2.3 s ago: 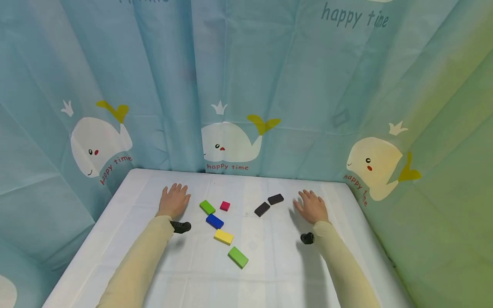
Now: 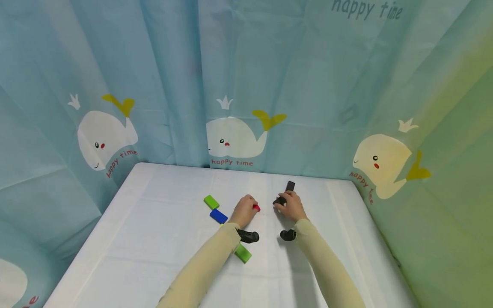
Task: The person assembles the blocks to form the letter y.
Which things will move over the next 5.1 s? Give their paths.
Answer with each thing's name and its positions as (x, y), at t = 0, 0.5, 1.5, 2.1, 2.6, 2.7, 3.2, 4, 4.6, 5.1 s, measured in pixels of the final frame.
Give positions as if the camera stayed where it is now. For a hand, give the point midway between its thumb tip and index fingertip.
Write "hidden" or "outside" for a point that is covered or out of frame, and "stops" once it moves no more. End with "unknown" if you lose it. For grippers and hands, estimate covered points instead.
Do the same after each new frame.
dark brown block: (280, 201) (279, 202) (277, 201) (273, 202) (270, 201) stops
right hand: (288, 200) (287, 201) (284, 200) (280, 200) (277, 201) (276, 201) (273, 201) (273, 201) (273, 200) (294, 188)

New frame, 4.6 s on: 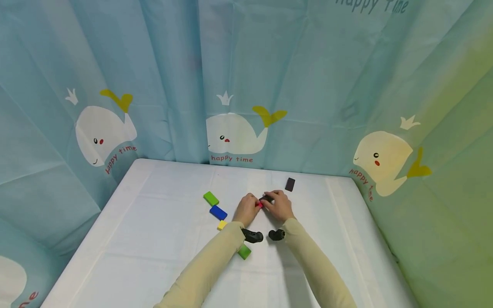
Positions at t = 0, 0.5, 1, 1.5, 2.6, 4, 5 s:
dark brown block: (290, 184) (290, 184) (290, 184) (291, 184) (288, 189) (282, 191) (279, 192)
right hand: (273, 198) (294, 185) (301, 185) (299, 186) (295, 189) (289, 191) (286, 191)

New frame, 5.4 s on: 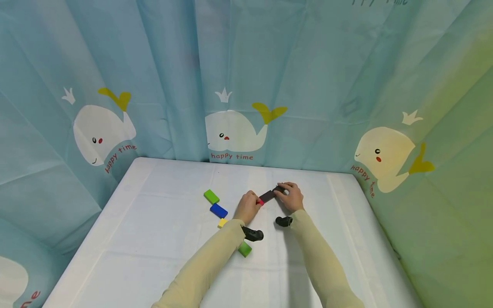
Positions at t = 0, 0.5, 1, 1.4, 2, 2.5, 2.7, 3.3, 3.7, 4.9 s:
left hand: (270, 205) (270, 205) (270, 205) (270, 205) (270, 204) (270, 203) (270, 203) (270, 204) (270, 203) (223, 191)
right hand: (286, 188) (285, 188) (286, 188) (285, 188) (285, 188) (285, 188) (285, 188) (285, 188) (285, 188) (275, 197)

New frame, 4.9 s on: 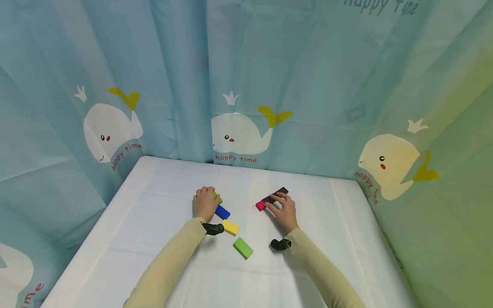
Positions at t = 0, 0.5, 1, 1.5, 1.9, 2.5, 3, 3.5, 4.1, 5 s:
green block: (217, 197) (217, 196) (218, 197) (218, 196) (217, 197) (219, 198) (227, 191) (233, 189) (246, 192) (254, 195)
left hand: (226, 192) (229, 194) (229, 194) (229, 195) (229, 195) (231, 197) (238, 189) (244, 188) (256, 192) (266, 197)

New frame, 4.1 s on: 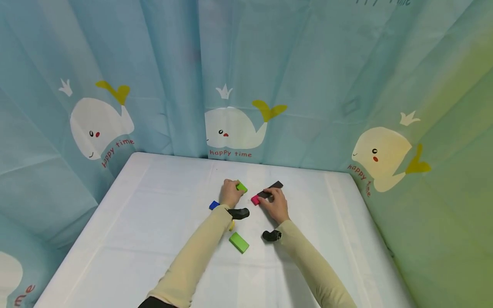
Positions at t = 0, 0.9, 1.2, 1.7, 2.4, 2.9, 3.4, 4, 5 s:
blue block: (214, 205) (214, 205) (214, 205) (214, 205) (214, 205) (214, 205) (214, 205) (218, 208) (220, 193)
left hand: (252, 187) (261, 192) (261, 191) (260, 190) (260, 190) (246, 190) (232, 205) (233, 209) (232, 193)

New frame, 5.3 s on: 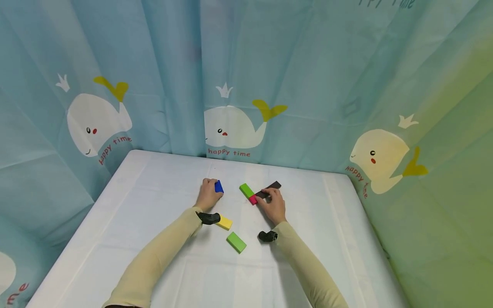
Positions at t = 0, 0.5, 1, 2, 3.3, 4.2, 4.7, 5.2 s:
blue block: (218, 187) (220, 185) (226, 181) (231, 178) (239, 179) stops
left hand: (229, 187) (230, 185) (236, 181) (240, 178) (247, 179) (248, 179) (246, 178) (247, 200)

